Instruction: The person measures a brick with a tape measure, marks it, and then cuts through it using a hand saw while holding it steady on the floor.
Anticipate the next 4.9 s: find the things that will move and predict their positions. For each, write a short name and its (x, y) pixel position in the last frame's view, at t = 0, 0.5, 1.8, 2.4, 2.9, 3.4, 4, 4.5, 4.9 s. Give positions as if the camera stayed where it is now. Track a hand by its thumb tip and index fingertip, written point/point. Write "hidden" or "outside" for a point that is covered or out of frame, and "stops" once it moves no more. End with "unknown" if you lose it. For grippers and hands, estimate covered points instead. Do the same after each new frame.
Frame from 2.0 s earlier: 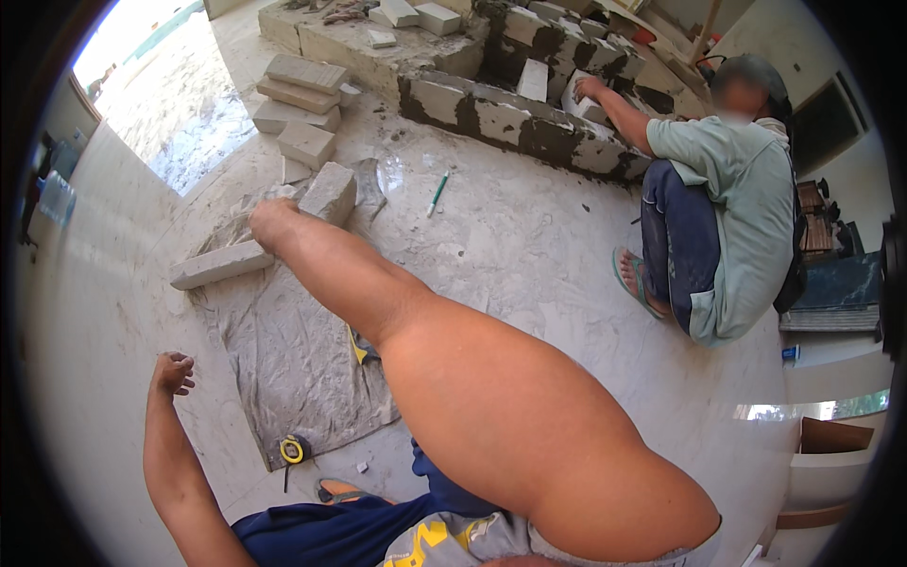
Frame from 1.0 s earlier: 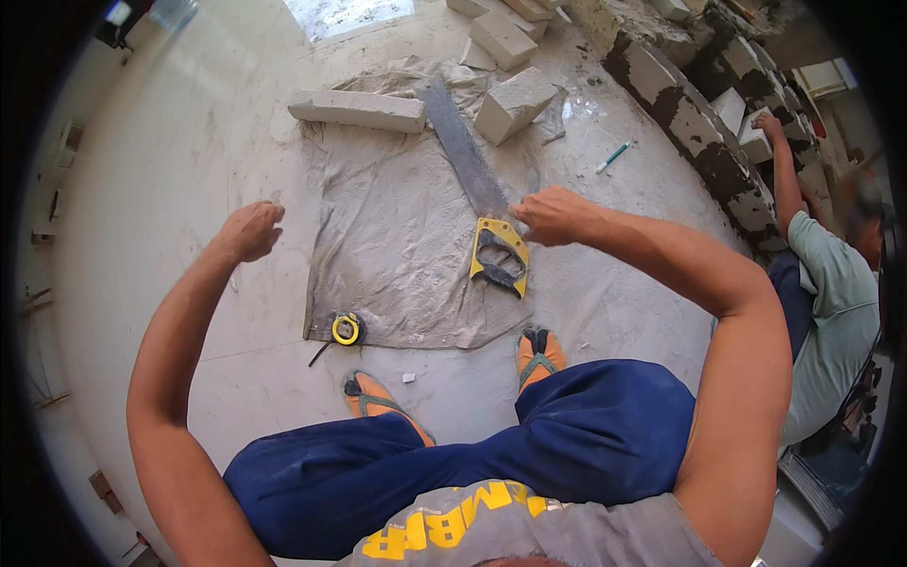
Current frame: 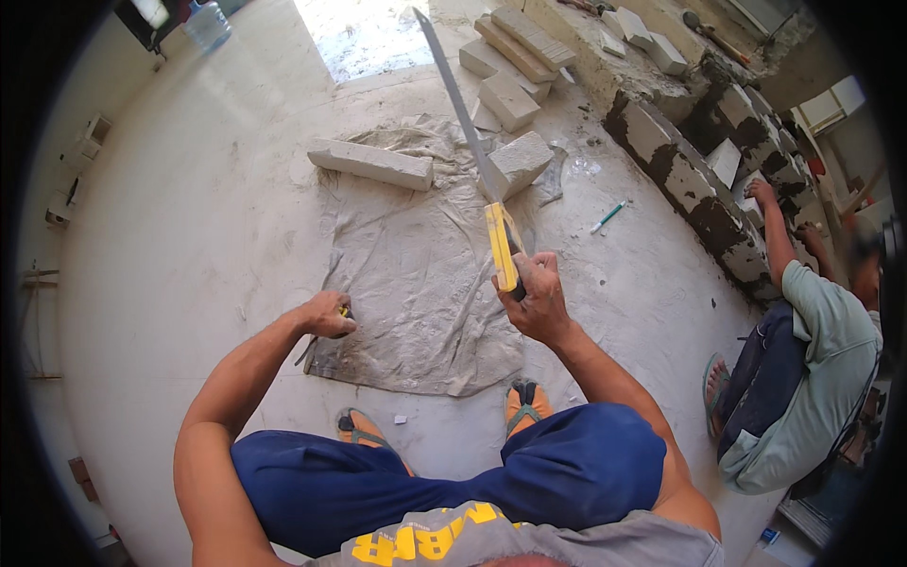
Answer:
hand saw with yellow handle: (480, 167) (318, 289) (331, 289) (331, 289) (331, 289) (316, 283) (268, 282) (251, 281) (251, 281)
yellow and black tape measure: (343, 312) hidden hidden hidden hidden (247, 323) stops
long narrow white brick: (371, 164) (371, 164) (363, 168) (446, 175) (525, 99) (540, 104) stops
short thick white block: (519, 164) (519, 164) (572, 184) (577, 126) (586, 124) stops
dusty grey cloth: (414, 276) (414, 276) (414, 276) (414, 276) (414, 276) (414, 276) (407, 234) (425, 199) (434, 182)
left hand: (352, 328)/(341, 315) (267, 331)/(244, 314) (390, 152)/(372, 169) (447, 197)/(444, 194) (531, 95)/(517, 98) (361, 340)/(390, 293) (294, 339)/(318, 310) (417, 327)/(421, 278) (403, 220)/(404, 216)
right hand: (495, 285)/(503, 271) (371, 332)/(374, 331) (561, 187)/(589, 193) (580, 127)/(596, 150) (484, 329)/(494, 302) (455, 399)/(439, 389) (447, 282)/(463, 269) (471, 164)/(504, 154) (522, 188)/(527, 173)

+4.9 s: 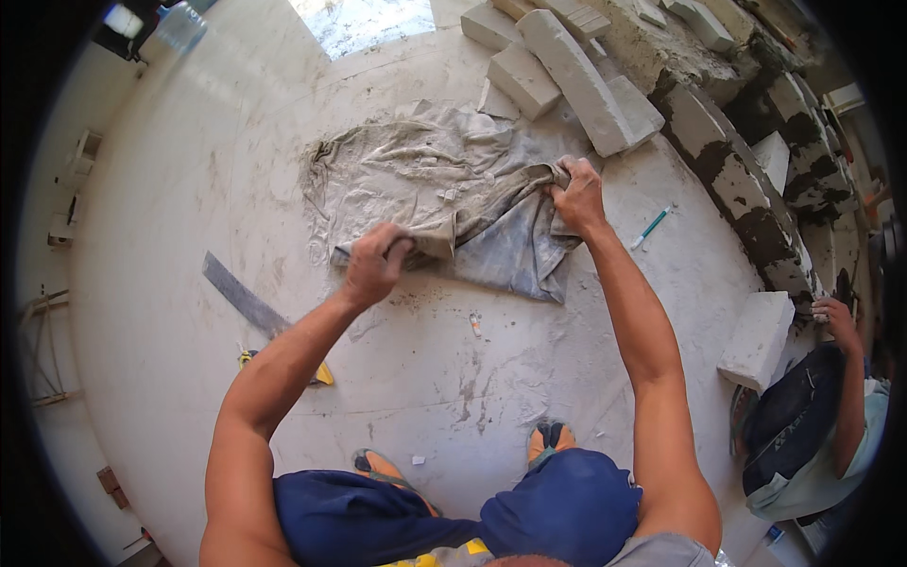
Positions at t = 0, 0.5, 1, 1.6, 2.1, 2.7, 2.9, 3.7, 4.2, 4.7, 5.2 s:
dusty grey cloth: (439, 206) (444, 202) (443, 201) (447, 213) (444, 115) hidden hidden hidden hidden hidden outside
left hand: (405, 243)/(406, 238) (341, 167)/(335, 161) (443, 163)/(428, 169) (329, 226)/(334, 214) outside unknown
right hand: (549, 188)/(555, 170) (532, 164)/(561, 130) (440, 193)/(456, 135) (440, 192)/(446, 170) (409, 78)/(433, 36) unknown

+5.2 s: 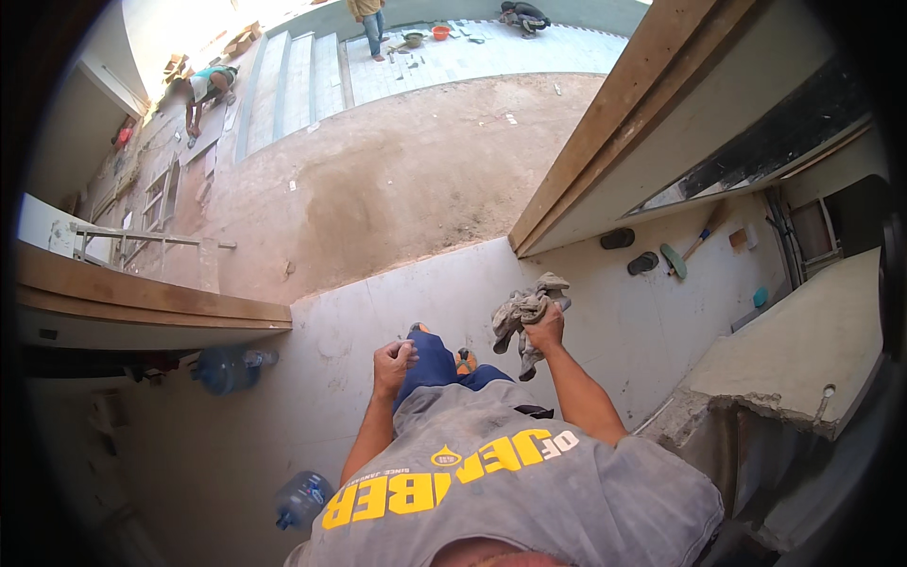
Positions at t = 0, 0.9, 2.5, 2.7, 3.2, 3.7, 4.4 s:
dusty grey cloth: (524, 315) (471, 189) (472, 193) (475, 189) (474, 188) (464, 185) (423, 182)
left hand: (408, 343)/(414, 343) (451, 202)/(451, 202) (443, 213)/(445, 212) (444, 207)/(444, 202) (445, 206)/(447, 203) (431, 205)/(433, 204) (389, 184)/(395, 181)
right hand: (523, 317)/(535, 304) (483, 193)/(485, 176) (504, 190)/(506, 194) (515, 186)/(516, 189) (523, 186)/(523, 188) (504, 181)/(504, 185) (459, 193)/(463, 193)

